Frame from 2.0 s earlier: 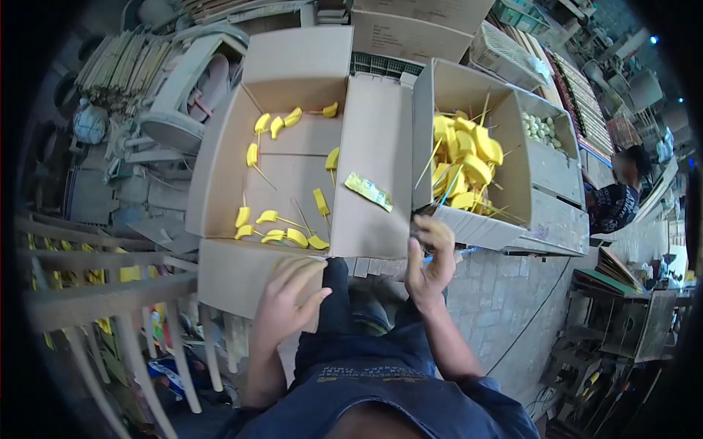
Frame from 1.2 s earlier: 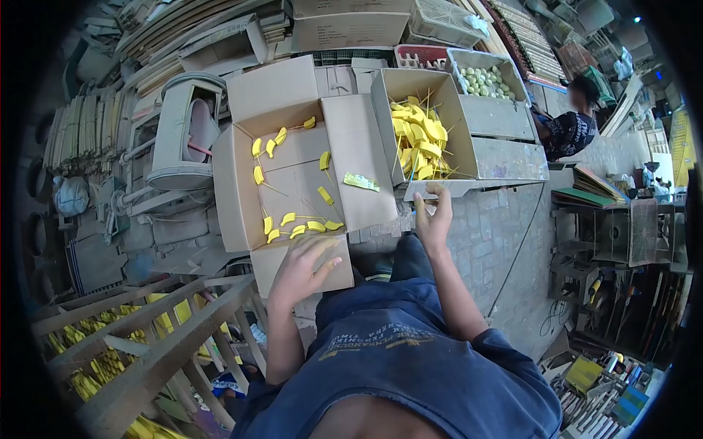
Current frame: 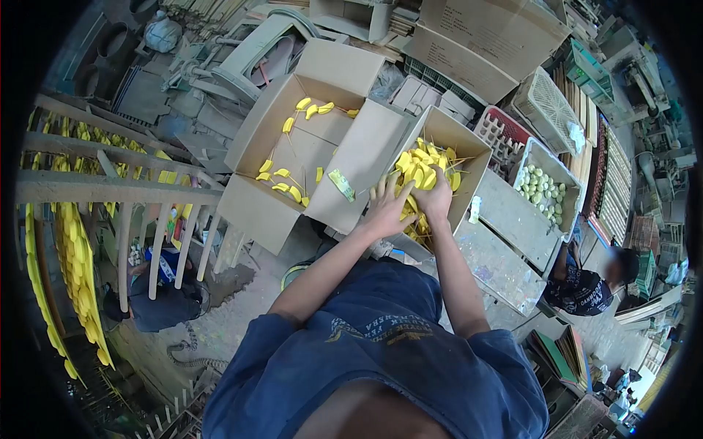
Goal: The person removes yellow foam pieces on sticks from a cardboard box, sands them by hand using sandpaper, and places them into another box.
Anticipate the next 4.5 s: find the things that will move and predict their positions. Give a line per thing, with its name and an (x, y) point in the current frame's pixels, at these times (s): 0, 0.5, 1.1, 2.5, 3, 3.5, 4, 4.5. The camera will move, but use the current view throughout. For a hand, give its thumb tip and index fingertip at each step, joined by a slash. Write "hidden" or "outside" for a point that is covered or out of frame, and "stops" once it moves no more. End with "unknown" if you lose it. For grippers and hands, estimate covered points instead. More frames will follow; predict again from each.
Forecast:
left hand: (413, 218)/(411, 181) (424, 218)/(422, 178) (429, 198)/(414, 193) (429, 176)/(435, 145) (442, 162)/(443, 132) (432, 196)/(432, 158) (436, 173)/(433, 157) (427, 196)/(406, 166)
right hand: (412, 185)/(433, 167) (436, 179)/(451, 163) (437, 151)/(441, 132) (440, 176)/(442, 161) (452, 162)/(457, 152) (447, 176)/(455, 165) (451, 174)/(456, 162) (442, 185)/(422, 158)

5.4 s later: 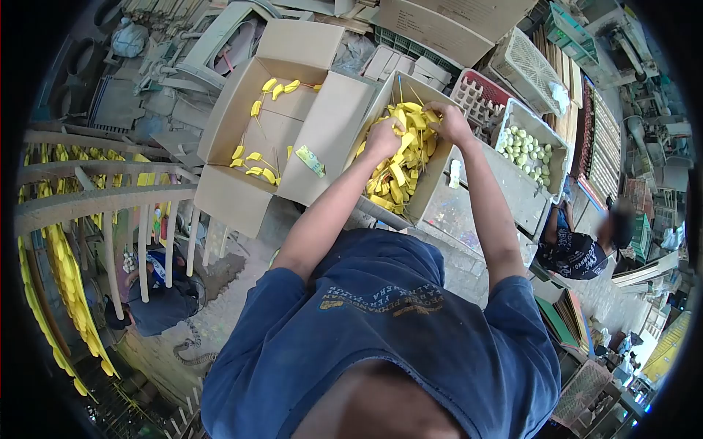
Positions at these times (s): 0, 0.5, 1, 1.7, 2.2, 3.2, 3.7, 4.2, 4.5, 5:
left hand: (396, 137)/(400, 129) (397, 133)/(394, 124) (385, 164)/(374, 147) (385, 180)/(383, 175) (395, 174)/(397, 153) (384, 175)/(380, 171) (391, 159)/(394, 151) (405, 166)/(413, 157) (402, 181)/(411, 166) (280, 180)/(270, 164)
right hand: (431, 126)/(427, 111) (438, 126)/(438, 115) (407, 153)/(406, 132) (401, 175)/(404, 158) (412, 172)/(417, 154) (376, 149)/(381, 130) (408, 133)/(405, 129) (426, 152)/(425, 151) (418, 162)/(424, 154) (290, 160)/(291, 147)

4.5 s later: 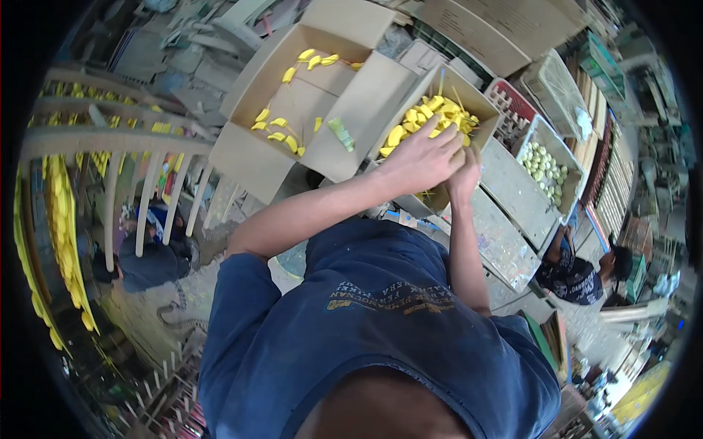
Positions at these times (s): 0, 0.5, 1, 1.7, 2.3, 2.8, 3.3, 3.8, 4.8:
yellow foam piece on a stick: (278, 122) (278, 122) (280, 115) (284, 104) (216, 63) (305, 112) (377, 138) (349, 104) (421, 239)
yellow-green piece of sandpaper: (342, 134) (335, 129) (328, 124) (317, 135) (283, 127) (369, 78) (427, 152) (374, 101) (470, 241)
left hand: (446, 165)/(456, 151) (323, 139)/(315, 121) (287, 117)/(282, 106) (279, 110)/(280, 101) (218, 67)/(224, 44) (308, 137)/(331, 112) (398, 164)/(397, 129) (345, 65)/(368, 104) (433, 203)/(438, 239)
right hand: (452, 153)/(459, 147) (322, 128)/(326, 116) (324, 124)/(324, 117) (315, 121)/(316, 121) (248, 137)/(242, 106) (386, 130)/(344, 73) (425, 159)/(418, 119) (376, 120)/(364, 81) (468, 253)/(479, 225)

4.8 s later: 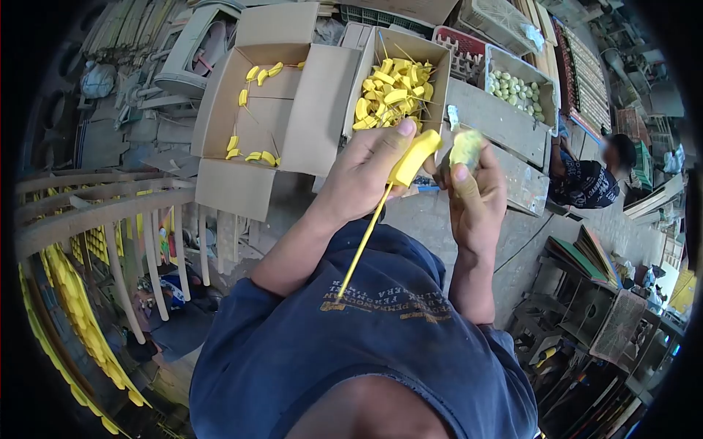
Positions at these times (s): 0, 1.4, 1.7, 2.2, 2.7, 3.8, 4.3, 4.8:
yellow foam piece on a stick: (413, 158) (447, 200) (409, 192) (395, 172) (383, 188) (351, 200) (341, 204) (333, 211)
yellow-green piece of sandpaper: (465, 151) (458, 222) (420, 215) (403, 207) (394, 202) (360, 210) (344, 209) (342, 220)
left hand: (406, 115)/(430, 154) (440, 211)/(447, 202) (396, 199)/(401, 190) (387, 184)/(393, 175) (384, 195)/(389, 186) (353, 202)/(357, 196) (337, 198)/(341, 204) (330, 205)/(335, 208)
right hand: (466, 157)/(465, 131) (449, 209)/(448, 182) (410, 195)/(417, 176) (397, 180)/(404, 164) (390, 194)/(397, 182) (359, 205)/(365, 195) (337, 211)/(347, 211) (334, 220)/(348, 220)

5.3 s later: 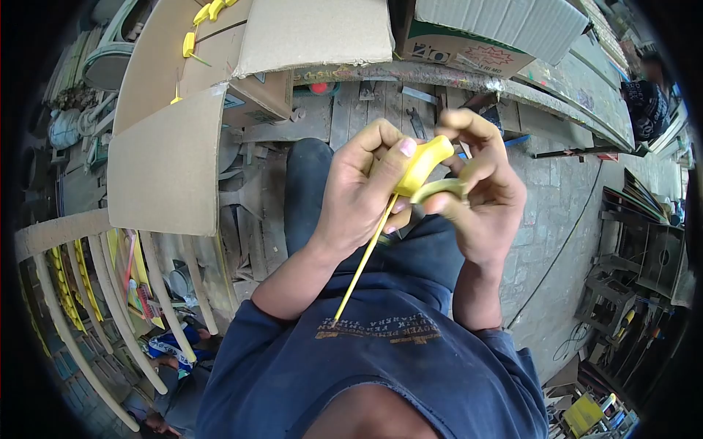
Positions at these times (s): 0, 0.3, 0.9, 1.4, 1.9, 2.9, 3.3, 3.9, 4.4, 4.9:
yellow foam piece on a stick: (423, 165) (421, 183) (421, 184) (416, 180) (415, 175) (404, 181) (411, 182) (402, 206) (411, 202) (414, 197)
yellow-green piece of sandpaper: (439, 191) (460, 157) (489, 168) (483, 184) (450, 191) (471, 152) (475, 166) (453, 201) (459, 179) (464, 195)
left hand: (408, 139)/(417, 160) (411, 149)/(409, 176) (411, 158)/(401, 187) (401, 150)/(393, 179) (405, 147)/(397, 177) (393, 160)/(387, 178) (415, 182)/(434, 172) (438, 238)/(438, 196) (439, 225)/(433, 190) (446, 219)/(441, 189)
right hand: (420, 194)/(460, 190) (444, 170)/(473, 191) (463, 162)/(497, 177) (445, 171)/(484, 179) (413, 188)/(462, 187) (445, 152)/(482, 165) (443, 178)/(481, 171) (435, 201)/(464, 192) (442, 177)/(472, 181) (444, 192)/(471, 196)

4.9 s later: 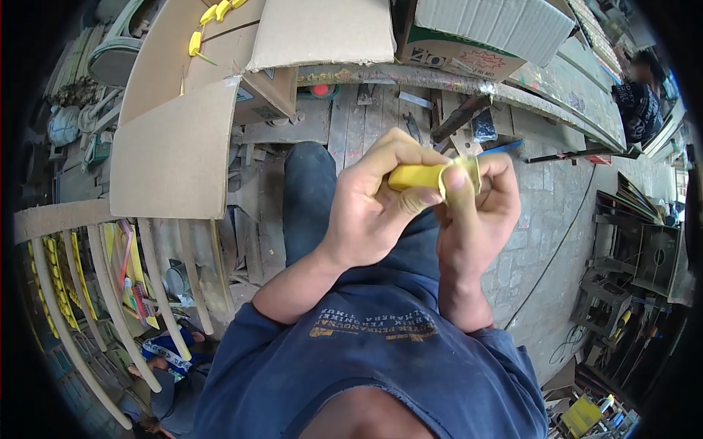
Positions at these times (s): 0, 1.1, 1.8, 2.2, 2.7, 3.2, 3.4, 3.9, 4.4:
yellow foam piece on a stick: (415, 178) (409, 170) (420, 183) (396, 170) (393, 172) (397, 174) (389, 169) (394, 182) (379, 200)
yellow-green piece of sandpaper: (460, 177) (446, 149) (449, 179) (462, 152) (442, 165) (445, 163) (440, 177) (478, 187) (426, 194)
left hand: (445, 196)/(440, 172) (393, 152)/(417, 162) (410, 169)/(427, 163) (426, 185)/(421, 154) (402, 170)/(409, 148) (407, 165)/(416, 143) (412, 173)/(411, 151) (434, 214)/(420, 166) (412, 240)/(404, 197)
right hand: (442, 174)/(467, 178) (439, 151)/(472, 168) (427, 179)/(460, 169) (454, 147)/(465, 148) (406, 154)/(435, 148) (421, 153)/(453, 140) (415, 167)/(453, 150) (456, 185)/(492, 163) (412, 198)/(462, 187)

